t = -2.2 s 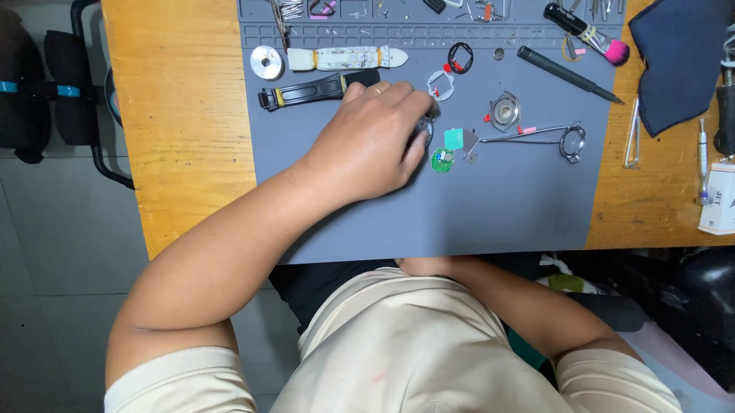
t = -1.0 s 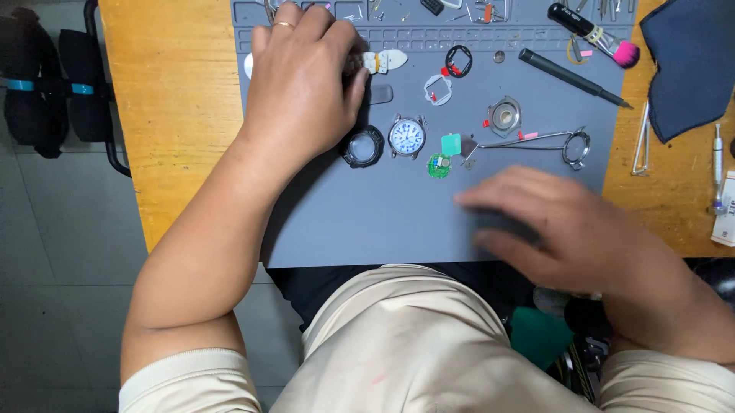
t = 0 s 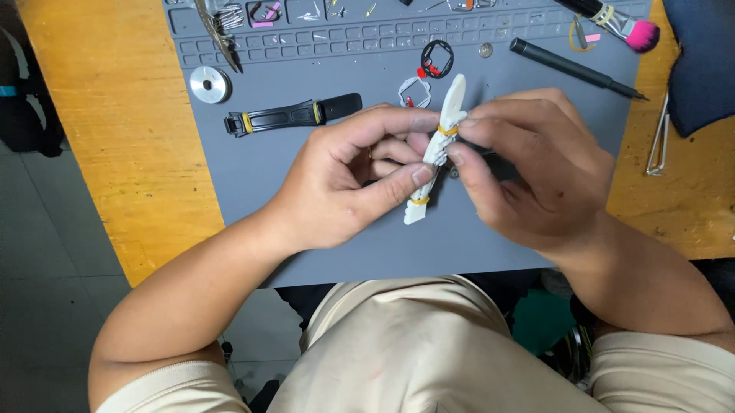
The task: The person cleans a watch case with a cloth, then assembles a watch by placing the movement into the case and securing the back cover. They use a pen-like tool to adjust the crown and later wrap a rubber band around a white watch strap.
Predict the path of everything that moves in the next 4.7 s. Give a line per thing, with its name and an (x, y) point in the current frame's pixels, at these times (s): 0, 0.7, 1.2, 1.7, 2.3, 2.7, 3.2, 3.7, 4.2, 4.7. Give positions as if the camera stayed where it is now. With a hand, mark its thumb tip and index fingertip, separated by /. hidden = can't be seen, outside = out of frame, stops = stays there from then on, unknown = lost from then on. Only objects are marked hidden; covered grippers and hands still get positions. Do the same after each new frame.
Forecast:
white watch strap bundle: (436, 151) (434, 155) (436, 165) (430, 180) (431, 187) (429, 192) (430, 197) (423, 206) (423, 229) (411, 224)
yellow rubber band: (447, 130) (448, 134) (450, 150) (443, 153) (437, 161) (435, 169) (438, 172) (434, 170) (442, 207) (435, 214)
yellow rubber band: (418, 201) hidden hidden (408, 230) (422, 238) (425, 242) (427, 247) (416, 257) (410, 274) (377, 270)
left hand: (427, 175)/(440, 120) (424, 167)/(443, 140) (421, 178)/(445, 155) (429, 188)/(437, 144) (431, 192)/(449, 108) (427, 197)/(433, 153) (429, 196)/(440, 165) (430, 198)/(436, 177) (433, 227)/(436, 203) (413, 231)/(420, 211)
right hand: (456, 137)/(466, 130) (469, 131)/(467, 139) (464, 151)/(474, 147) (454, 159)/(471, 155) (447, 160)/(466, 160) (446, 168)/(463, 167) (449, 185)/(465, 176) (441, 182)/(482, 192) (465, 218)/(515, 224) (450, 226)/(477, 230)

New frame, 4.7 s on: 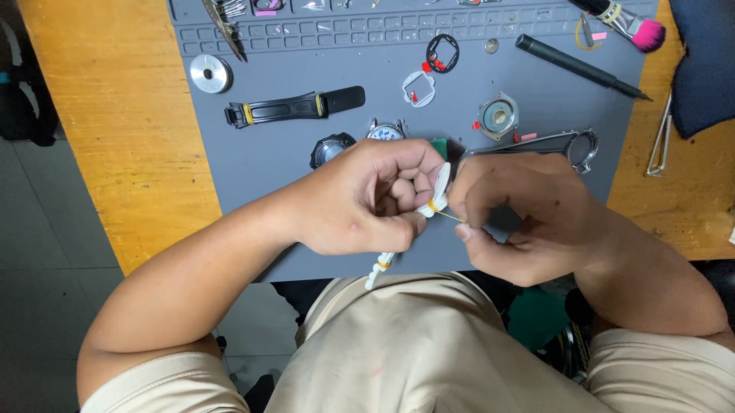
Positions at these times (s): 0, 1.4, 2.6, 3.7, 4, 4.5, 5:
white watch strap bundle: (416, 220) (444, 171) (433, 180) (417, 165) (417, 162) (429, 204) (422, 212)
yellow rubber band: (440, 211) (445, 178) (448, 176) (429, 169) (431, 171) (446, 197) (432, 206)
left hand: (417, 227)/(426, 208) (437, 186)/(435, 175) (431, 187)/(444, 177) (415, 173)/(428, 179) (418, 168)/(427, 177) (427, 207)/(428, 200) (418, 216)/(434, 221)
right hand: (455, 223)/(482, 228) (458, 193)/(464, 186) (479, 166)/(473, 150) (461, 183)/(456, 177) (448, 194)/(449, 193) (474, 194)/(474, 192) (468, 219)/(471, 221)

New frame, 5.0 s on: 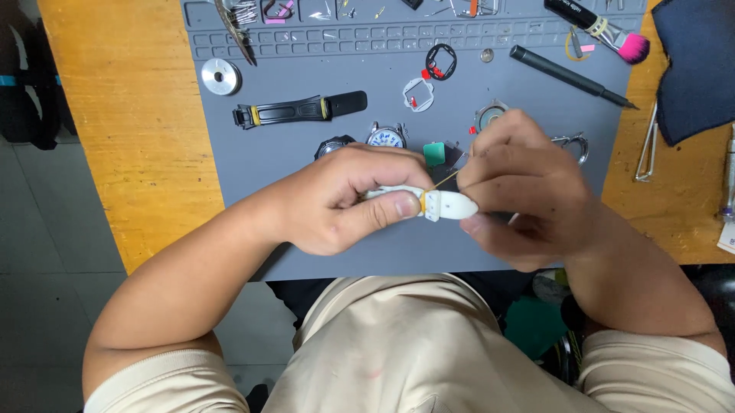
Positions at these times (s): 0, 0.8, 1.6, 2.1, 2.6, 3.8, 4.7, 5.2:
white watch strap bundle: (419, 201) (429, 202) (411, 176) (419, 174) (405, 210) (404, 205) (404, 169) (405, 193)
yellow rubber band: (430, 196) (451, 194) (428, 187) (436, 176) (430, 201) (428, 191) (421, 181) (425, 183)
left hand: (416, 202)/(431, 211) (425, 205)/(423, 198) (412, 181)/(423, 189) (421, 179)/(414, 178) (410, 222)/(411, 228) (408, 213)/(399, 214) (405, 172)/(397, 177) (408, 201)/(393, 205)
right hand: (464, 209)/(466, 211) (479, 193)/(480, 194) (454, 206)/(449, 210) (450, 191)/(453, 179) (459, 204)/(458, 196) (467, 187)/(450, 182) (445, 194)/(456, 199) (454, 190)/(473, 198)

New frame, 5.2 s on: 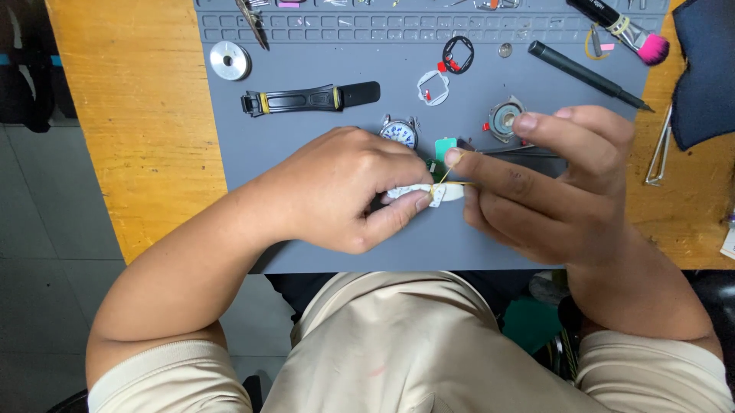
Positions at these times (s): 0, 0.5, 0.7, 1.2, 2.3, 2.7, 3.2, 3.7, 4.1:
white watch strap bundle: (420, 192) (422, 170) (421, 162) (421, 197) (416, 196) (423, 204) (423, 193) (427, 157) (428, 174)
yellow rubber band: (442, 182) (440, 174) (440, 177) (446, 193) (437, 182) (447, 186) (448, 181) (449, 173) (457, 166)
left hand: (424, 200)/(408, 203) (424, 177)/(423, 186) (422, 170)/(416, 175) (423, 205)/(405, 210) (423, 207)/(407, 209) (423, 210)/(399, 212) (425, 202)/(426, 205) (426, 168)/(428, 165) (431, 183)/(398, 193)
right hand: (473, 191)/(491, 199) (458, 199)/(485, 203) (463, 199)/(491, 205) (472, 178)/(495, 203) (435, 197)/(440, 176) (457, 174)/(474, 183) (472, 179)/(479, 179) (463, 208)/(491, 194) (477, 168)/(499, 180)

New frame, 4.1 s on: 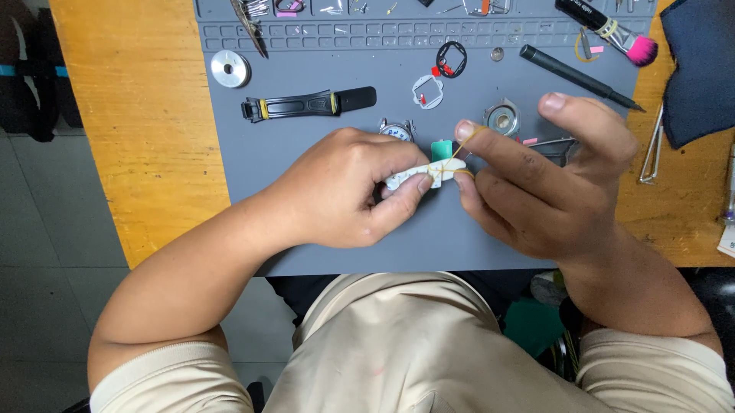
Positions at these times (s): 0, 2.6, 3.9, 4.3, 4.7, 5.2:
white watch strap bundle: (423, 173) (431, 126) (445, 158) (450, 161) (457, 163) (456, 170)
yellow rubber band: hidden (486, 122) (458, 149) (459, 154) (462, 161) (460, 167)
left hand: (425, 182)/(394, 192) (425, 137)/(396, 130) (436, 177)/(459, 127) (437, 181)/(454, 136) (442, 183)/(457, 138) (438, 190)/(459, 140)
right hand: (470, 166)/(492, 178) (570, 76)/(584, 14) (480, 144)/(475, 146) (481, 157)/(477, 154) (480, 158)/(482, 159) (476, 161)/(482, 165)

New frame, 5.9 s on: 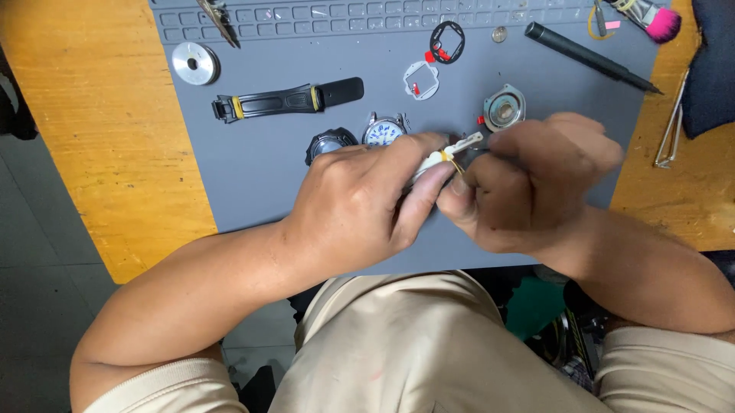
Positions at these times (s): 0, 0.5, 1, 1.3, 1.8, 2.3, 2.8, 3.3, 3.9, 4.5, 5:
white watch strap bundle: (435, 161) (435, 166) (437, 155) (445, 162) (447, 150) (444, 152) (428, 179) (439, 224) (420, 178) (423, 205) (425, 218)
yellow rubber band: (451, 161) (451, 159) (449, 160) (451, 168) (447, 161) (452, 157) (454, 176) (455, 219) (442, 180) (455, 202) (449, 215)
left hand: (440, 167)/(437, 144) (436, 180)/(430, 145) (436, 165)/(435, 146) (439, 170)/(434, 148) (434, 167)/(426, 145) (434, 167)/(432, 148) (430, 189)/(456, 172) (430, 233)/(443, 223) (427, 183)/(444, 183) (428, 216)/(439, 211) (429, 230)/(446, 231)
right hand: (458, 184)/(488, 176) (453, 157)/(478, 165) (461, 176)/(501, 191) (466, 202)/(508, 211) (451, 192)/(464, 204) (471, 188)/(499, 187) (499, 143)/(519, 123) (493, 186)/(506, 176) (500, 235)/(490, 199) (568, 209)/(548, 162) (488, 233)/(486, 213)

